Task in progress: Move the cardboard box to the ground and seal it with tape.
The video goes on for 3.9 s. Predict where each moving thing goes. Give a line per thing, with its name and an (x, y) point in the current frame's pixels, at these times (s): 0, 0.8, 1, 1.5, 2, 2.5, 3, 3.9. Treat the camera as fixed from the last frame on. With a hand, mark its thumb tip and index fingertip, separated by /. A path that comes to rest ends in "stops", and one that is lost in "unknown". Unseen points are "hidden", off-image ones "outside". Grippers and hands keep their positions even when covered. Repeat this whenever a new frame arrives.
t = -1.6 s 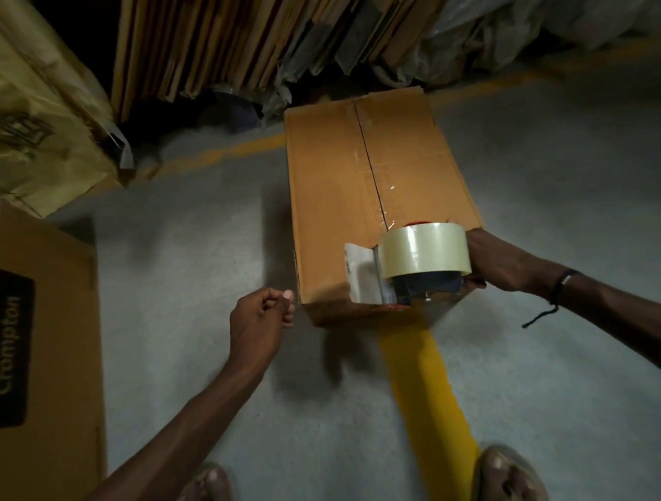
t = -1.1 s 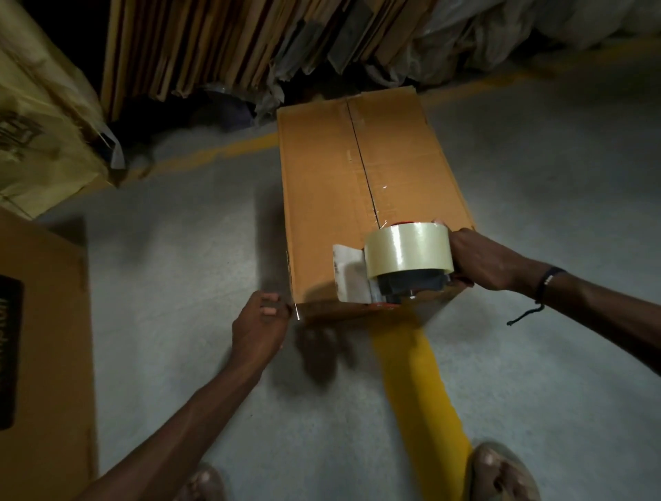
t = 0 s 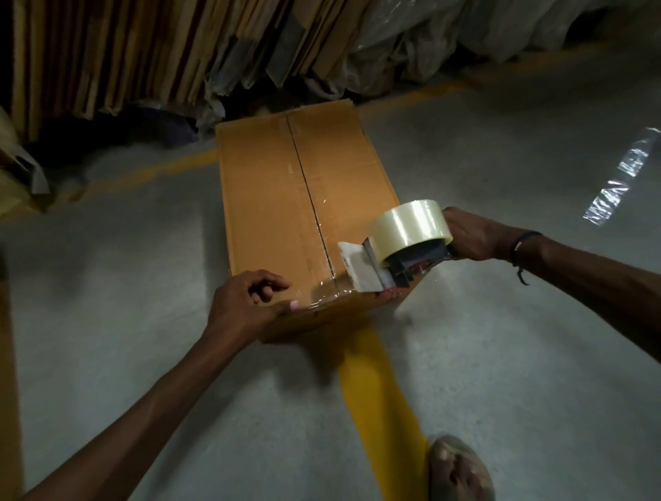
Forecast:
red tape dispenser with clear tape roll: (407, 248) (436, 238) (456, 237) (453, 241) (460, 241) (448, 241) (442, 241) (445, 229)
left hand: (297, 304)/(288, 287) (365, 284)/(359, 276) (363, 285)/(359, 279) (429, 258)/(420, 241) (452, 204)/(433, 244) (472, 209)/(405, 225) (443, 220)/(411, 235) (479, 211)/(396, 226)
right hand: (423, 237)/(433, 245) (462, 236)/(468, 230) (484, 225)/(489, 224) (488, 206)/(490, 236) (485, 200)/(500, 241) (480, 211)/(485, 230) (482, 204)/(486, 229) (481, 193)/(487, 221)

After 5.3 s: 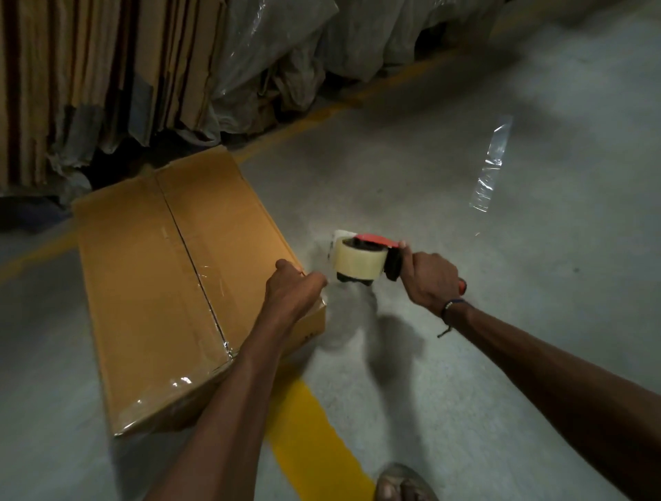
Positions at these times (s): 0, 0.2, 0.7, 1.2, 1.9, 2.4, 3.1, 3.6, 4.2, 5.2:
red tape dispenser with clear tape roll: (367, 257) (368, 272) (363, 284) (370, 283) stops
left hand: (324, 274)/(296, 269) (308, 281)/(295, 270) (307, 282)/(297, 273) (297, 278)/(303, 279) (265, 309)/(267, 279) (255, 321)/(256, 319) (217, 376)/(227, 341) (196, 392)/(187, 370) (148, 433)/(158, 381) (133, 450)/(123, 448)
right hand: (404, 244)/(413, 277) (397, 273)/(401, 300) (381, 297)/(391, 306) (318, 278)/(323, 288) (317, 289)/(315, 300) (263, 307)/(262, 306) (273, 331)/(268, 309) (237, 356)/(235, 327) (178, 397)/(174, 359) (174, 397)/(175, 361)

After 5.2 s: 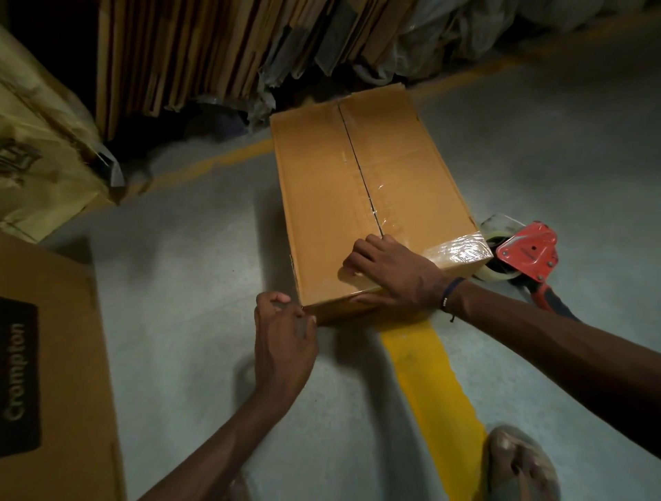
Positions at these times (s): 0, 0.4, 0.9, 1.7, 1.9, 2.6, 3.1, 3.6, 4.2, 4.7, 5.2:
plain brown cardboard box: (372, 198) (372, 198) (372, 198) (372, 198) (372, 198) (372, 198) (372, 198) (372, 198) (360, 204) (323, 218) (319, 219)
left hand: (311, 322)/(307, 318) (304, 318)/(301, 297) (310, 313)/(304, 309) (311, 312)/(304, 297) (311, 310)/(300, 300) (352, 312)/(301, 296) (357, 281)/(298, 282) (334, 265)/(291, 251) (354, 287)/(299, 271) (271, 241)/(227, 254) (244, 216)/(186, 191)
right hand: (351, 293)/(350, 266) (350, 293)/(349, 265) (350, 293)/(349, 264) (350, 294)/(348, 263) (350, 294)/(348, 264) (347, 277)/(347, 247) (411, 229)/(456, 202) (382, 251)/(422, 212) (379, 234)/(422, 194) (363, 234)/(375, 191) (303, 312)/(316, 235)

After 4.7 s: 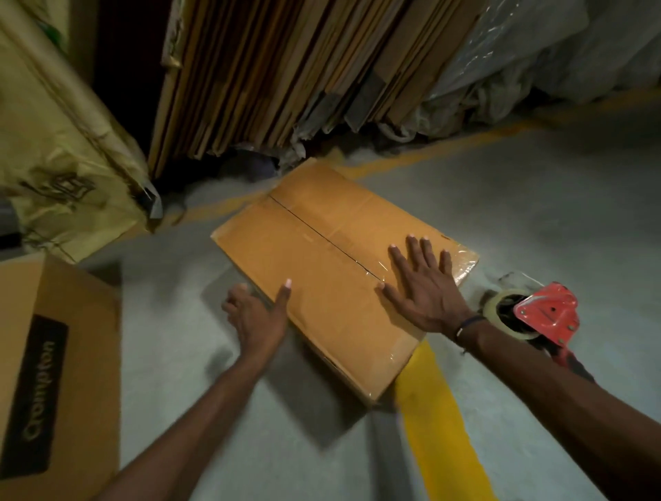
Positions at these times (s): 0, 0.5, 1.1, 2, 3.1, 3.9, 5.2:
plain brown cardboard box: (343, 264) (339, 265) (337, 263) (359, 307) (384, 242) stops
red tape dispenser with clear tape roll: (543, 315) (543, 315) (543, 315) (543, 315) (543, 315) (540, 313) (385, 241)
left hand: (293, 283)/(250, 291) (269, 256)/(218, 229) (271, 281)/(203, 274) (346, 413)/(352, 466) (380, 304)/(331, 284) (479, 288)/(468, 282) (354, 290)/(360, 274)
right hand: (381, 283)/(395, 243) (317, 357)/(335, 281) (380, 335)/(360, 284) (359, 357)/(396, 311) (423, 257)/(418, 220) (557, 322)/(568, 356) (429, 226)/(425, 290)

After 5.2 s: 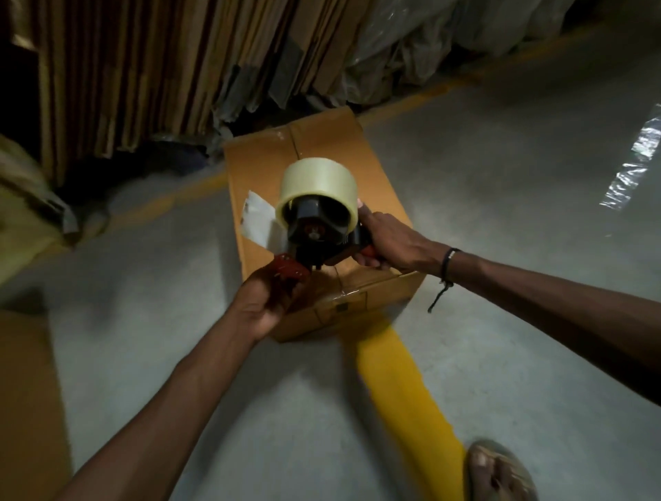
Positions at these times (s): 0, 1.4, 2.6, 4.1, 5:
red tape dispenser with clear tape roll: (315, 221) (353, 261) (352, 275) (429, 246) (467, 234)
left hand: (296, 276)/(299, 258) (235, 315)/(240, 325) (238, 334)/(242, 330) (380, 274)/(386, 259) (443, 199)/(429, 217)
right hand: (357, 199)/(365, 264) (380, 239)/(397, 264) (383, 237)/(400, 277) (455, 219)/(465, 244) (485, 196)/(500, 236)

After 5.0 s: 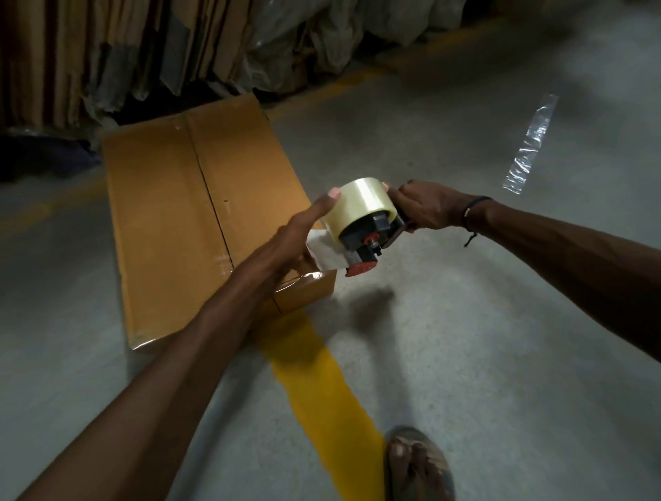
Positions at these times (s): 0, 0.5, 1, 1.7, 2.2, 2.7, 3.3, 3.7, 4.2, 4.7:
red tape dispenser with clear tape roll: (359, 227) (374, 225) (369, 233) (365, 239) (362, 233) (358, 232) (384, 212) (396, 235) (392, 240) (395, 243)
left hand: (328, 192)/(326, 211) (326, 211)/(319, 244) (327, 204)/(324, 228) (373, 203)/(331, 231) (365, 206)/(338, 229) (361, 201)/(344, 225) (346, 204)/(336, 238) (337, 228)/(331, 240) (328, 236)/(318, 248) (316, 245)/(326, 245)
right hand: (381, 186)/(403, 226) (398, 196)/(409, 224) (391, 192)/(420, 229) (386, 207)/(406, 245) (384, 198)/(406, 228) (380, 194)/(405, 220) (420, 192)/(446, 222) (414, 259)/(425, 273) (411, 258)/(420, 244) (332, 250)/(328, 256)

